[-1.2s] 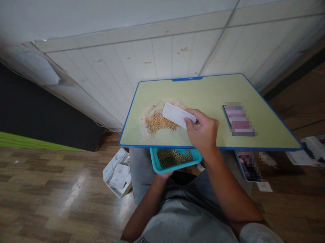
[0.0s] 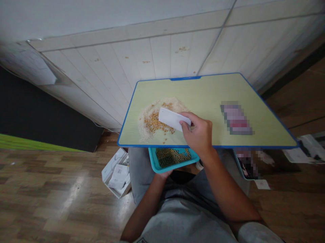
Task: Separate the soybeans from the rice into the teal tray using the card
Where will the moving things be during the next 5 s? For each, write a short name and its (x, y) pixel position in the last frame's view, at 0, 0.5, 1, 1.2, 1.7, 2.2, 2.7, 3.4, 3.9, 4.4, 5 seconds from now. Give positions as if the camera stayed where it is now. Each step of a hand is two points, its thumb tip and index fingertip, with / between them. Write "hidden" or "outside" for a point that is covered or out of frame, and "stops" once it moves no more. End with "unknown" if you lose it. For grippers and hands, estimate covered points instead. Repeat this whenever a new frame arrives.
white plastic card: (174, 119) (172, 121) (172, 121) (172, 121) (172, 120) (171, 124) (176, 124) (175, 127) (172, 132) (172, 135) (173, 139)
right hand: (182, 122)/(176, 116) (181, 123)/(174, 117) (180, 123)/(173, 118) (180, 123)/(173, 117) (181, 123)/(174, 118) (181, 125)/(175, 120) (186, 125)/(180, 122) (184, 126)/(178, 123) (181, 131)/(174, 127) (180, 133)/(173, 130) (182, 136)/(175, 134)

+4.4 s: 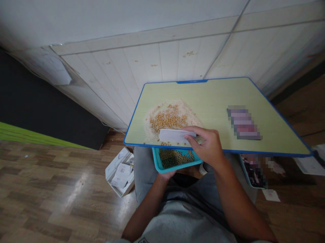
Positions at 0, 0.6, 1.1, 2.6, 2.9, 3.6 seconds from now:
white plastic card: (177, 136) (178, 140) (173, 134) (171, 139) (171, 138) (154, 140)
teal plastic tray: (176, 158) (177, 158) (174, 158) hidden (170, 157) (159, 157)
right hand: (186, 135)/(179, 131) (187, 138)/(181, 135) (181, 133)/(174, 130) (179, 137)/(172, 135) (179, 136)/(172, 133) (161, 137)/(152, 136)

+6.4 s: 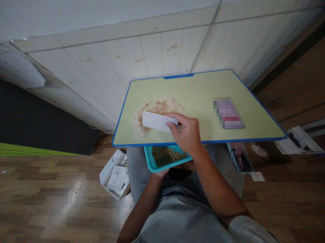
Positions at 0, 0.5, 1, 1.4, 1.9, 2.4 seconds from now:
white plastic card: (160, 122) (161, 122) (171, 113) (173, 110) (173, 112) (180, 109)
right hand: (169, 122)/(162, 117) (170, 122)/(163, 116) (179, 115)/(174, 109) (180, 112)/(175, 105) (180, 113)/(174, 107) (186, 111)/(182, 105)

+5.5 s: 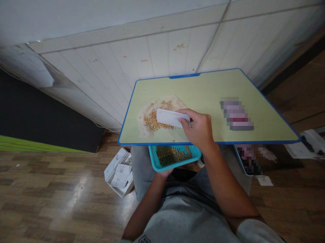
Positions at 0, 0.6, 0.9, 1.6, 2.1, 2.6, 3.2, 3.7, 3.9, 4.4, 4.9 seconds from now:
white plastic card: (173, 119) (174, 119) (174, 120) (174, 123) (179, 124) (180, 122) (178, 115) (172, 118) (172, 120) (171, 123) (170, 130)
right hand: (181, 118)/(174, 114) (182, 119)/(175, 114) (182, 120)/(175, 115) (183, 123)/(177, 117) (187, 123)/(181, 118) (188, 123)/(182, 118) (186, 116)/(180, 111) (181, 119)/(173, 114) (180, 119)/(173, 115) (179, 121)/(172, 118) (178, 127)/(172, 125)

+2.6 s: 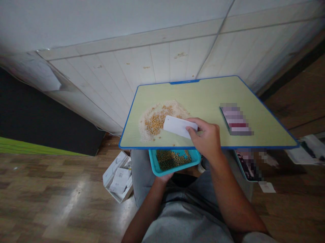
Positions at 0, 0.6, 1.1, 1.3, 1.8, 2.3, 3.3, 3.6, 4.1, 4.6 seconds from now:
white plastic card: (180, 127) (178, 120) (173, 123) (172, 125) (171, 127) (171, 134) (174, 140) (174, 140) (174, 139) (171, 139)
right hand: (188, 127)/(182, 122) (186, 121)/(181, 116) (181, 123)/(174, 119) (180, 124)/(174, 120) (179, 126)/(173, 123) (179, 132)/(172, 130) (182, 134)/(177, 134) (182, 136)/(178, 135) (181, 136)/(176, 135) (180, 136)/(174, 134)

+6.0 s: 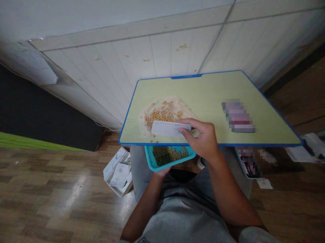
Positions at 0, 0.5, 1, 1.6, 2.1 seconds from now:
white plastic card: (171, 129) (168, 131) (166, 134) (165, 133) (171, 128)
right hand: (180, 128)/(174, 125) (177, 130)/(169, 127) (174, 131)/(167, 130) (174, 131)/(167, 129) (180, 128)/(172, 124)

